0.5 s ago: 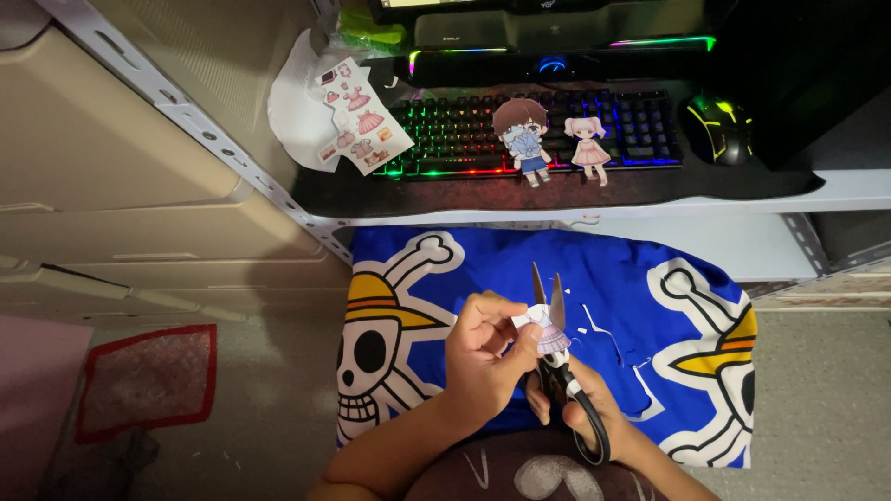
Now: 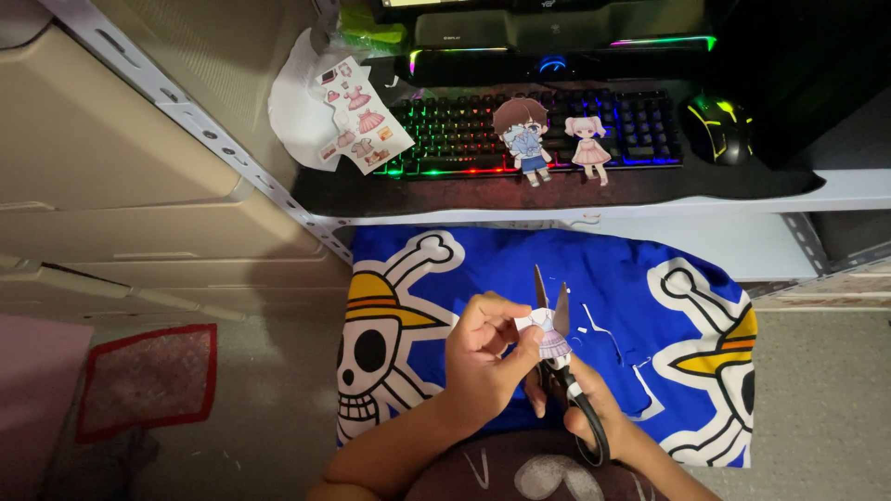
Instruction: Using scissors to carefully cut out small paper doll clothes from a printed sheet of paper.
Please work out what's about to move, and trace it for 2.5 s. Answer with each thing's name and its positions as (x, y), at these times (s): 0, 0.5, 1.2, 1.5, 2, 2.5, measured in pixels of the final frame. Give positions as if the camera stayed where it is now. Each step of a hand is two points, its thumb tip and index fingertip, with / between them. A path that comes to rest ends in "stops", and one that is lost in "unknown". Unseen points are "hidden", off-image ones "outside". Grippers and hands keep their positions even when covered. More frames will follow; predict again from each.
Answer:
right hand: (578, 419)/(522, 352) (569, 413)/(520, 349) (574, 415)/(523, 362) (579, 415)/(527, 359) (587, 419)/(530, 370) (585, 416)/(529, 368)

